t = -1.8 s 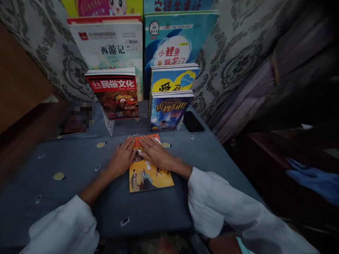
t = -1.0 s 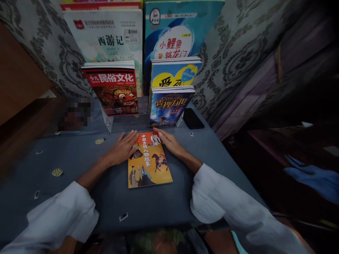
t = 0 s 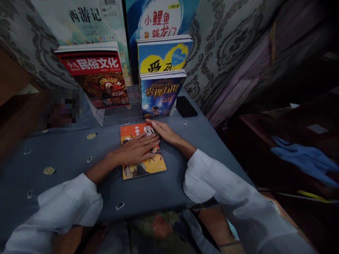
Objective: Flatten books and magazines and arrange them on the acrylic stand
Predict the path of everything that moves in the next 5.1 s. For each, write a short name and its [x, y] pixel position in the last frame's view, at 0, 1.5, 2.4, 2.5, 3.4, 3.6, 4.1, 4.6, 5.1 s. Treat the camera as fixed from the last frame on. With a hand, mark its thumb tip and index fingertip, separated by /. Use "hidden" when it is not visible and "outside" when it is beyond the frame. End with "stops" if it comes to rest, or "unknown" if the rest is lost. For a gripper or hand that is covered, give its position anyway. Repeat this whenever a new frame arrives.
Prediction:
left hand: [155, 156]/[162, 143] [128, 132]/[135, 125] [129, 134]/[134, 126] [130, 135]/[133, 125] [128, 134]/[132, 126] [126, 130]/[129, 122] [131, 135]/[132, 126] [139, 134]/[140, 125] [145, 133]/[146, 123]
right hand: [151, 122]/[143, 120] [128, 152]/[123, 140] [129, 189]/[118, 179] [130, 190]/[119, 178] [132, 162]/[123, 151] [132, 147]/[125, 139] [138, 137]/[138, 126] [144, 131]/[140, 124] [146, 131]/[142, 121]

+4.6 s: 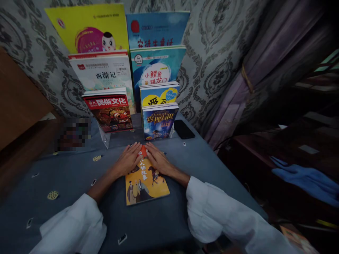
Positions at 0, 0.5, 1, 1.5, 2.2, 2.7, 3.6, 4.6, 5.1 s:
orange and yellow illustrated paperback: [146, 174] [146, 174] [146, 174] [146, 174] [146, 174] [146, 174] [142, 166] stops
left hand: [142, 156]/[142, 147] [147, 155]/[148, 145] [150, 155]/[151, 145] [154, 161]/[156, 151] [160, 185]/[163, 169] [160, 204]/[162, 170] [155, 193]/[162, 179] [135, 168]/[132, 155] [132, 156]/[131, 147]
right hand: [147, 153]/[142, 146] [149, 153]/[144, 143] [152, 158]/[146, 148] [157, 166]/[150, 155] [165, 197]/[155, 178] [161, 200]/[154, 181] [168, 200]/[156, 188] [156, 174]/[149, 164] [153, 165]/[149, 157]

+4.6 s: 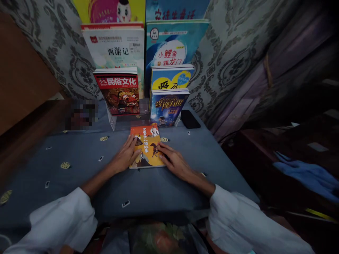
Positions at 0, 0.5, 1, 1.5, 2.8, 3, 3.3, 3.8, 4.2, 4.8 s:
orange and yellow illustrated paperback: [146, 146] [147, 147] [147, 147] [147, 153] [148, 162] [147, 163] [147, 163] [147, 163] [146, 163] [150, 193]
left hand: [140, 150]/[137, 138] [137, 139]/[136, 131] [136, 134]/[133, 128] [132, 129]/[136, 135] [132, 184]/[147, 178] [131, 184]/[146, 176] [130, 188]/[143, 169] [134, 156]/[137, 141] [136, 194]/[143, 165] [127, 217]/[144, 202]
right hand: [159, 156]/[154, 147] [157, 148]/[153, 141] [156, 147]/[152, 139] [153, 148]/[154, 134] [128, 156]/[122, 147] [137, 151]/[134, 140] [149, 148]/[150, 137] [150, 150]/[148, 138] [155, 174]/[148, 157] [170, 221]/[157, 201]

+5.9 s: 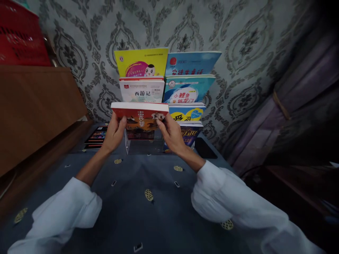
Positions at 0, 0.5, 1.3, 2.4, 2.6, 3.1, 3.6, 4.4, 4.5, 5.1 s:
orange and yellow illustrated paperback: [140, 121] [141, 121] [139, 116] [138, 129] [139, 130] [141, 137] [140, 136] [141, 140] stops
left hand: [125, 117]/[127, 110] [125, 118]/[129, 113] [125, 113]/[128, 106] [128, 127]/[130, 123] [128, 128]/[129, 127] [127, 131]/[128, 127] [126, 131]/[128, 130] [126, 140]/[127, 133] [123, 143]/[123, 136] [107, 142]/[103, 141]
right hand: [157, 120]/[154, 113] [156, 122]/[153, 117] [152, 117]/[150, 115] [151, 129]/[150, 128] [151, 131]/[150, 130] [154, 139]/[152, 127] [155, 138]/[151, 127] [156, 140]/[152, 130] [157, 142]/[154, 131] [158, 179]/[152, 167]

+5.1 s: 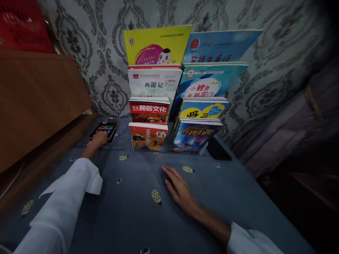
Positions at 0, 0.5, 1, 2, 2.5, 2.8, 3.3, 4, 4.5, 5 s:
black paperback with colorful cover pictures: [104, 131] [104, 134] [108, 176] [171, 196] [174, 196] stops
left hand: [112, 138]/[108, 136] [109, 141]/[109, 143] [115, 162]/[115, 158] [157, 173]/[159, 162] [154, 167]/[158, 166] [150, 166]/[154, 168] [150, 168]/[156, 166] [154, 170]/[159, 167] [163, 172]/[167, 166] [171, 171]/[178, 166]
right hand: [166, 180]/[160, 167] [167, 180]/[160, 170] [167, 180]/[159, 172] [181, 179]/[174, 170] [174, 178]/[166, 171] [161, 181]/[152, 166] [166, 179]/[162, 168] [180, 175]/[173, 165] stops

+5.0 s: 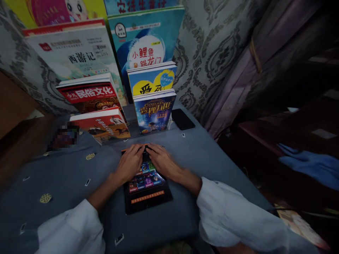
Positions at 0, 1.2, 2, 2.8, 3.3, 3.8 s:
black paperback with colorful cover pictures: [146, 177] [146, 177] [146, 177] [145, 176] [138, 165] [138, 164]
left hand: [140, 154]/[147, 147] [146, 154]/[157, 149] [148, 157]/[157, 155] [147, 158]/[157, 155] [142, 152]/[153, 147] [144, 157]/[156, 152]
right hand: [150, 156]/[142, 149] [155, 161]/[149, 156] [157, 170]/[149, 163] [159, 208]/[151, 168] [154, 189]/[147, 165] [153, 186]/[148, 166]

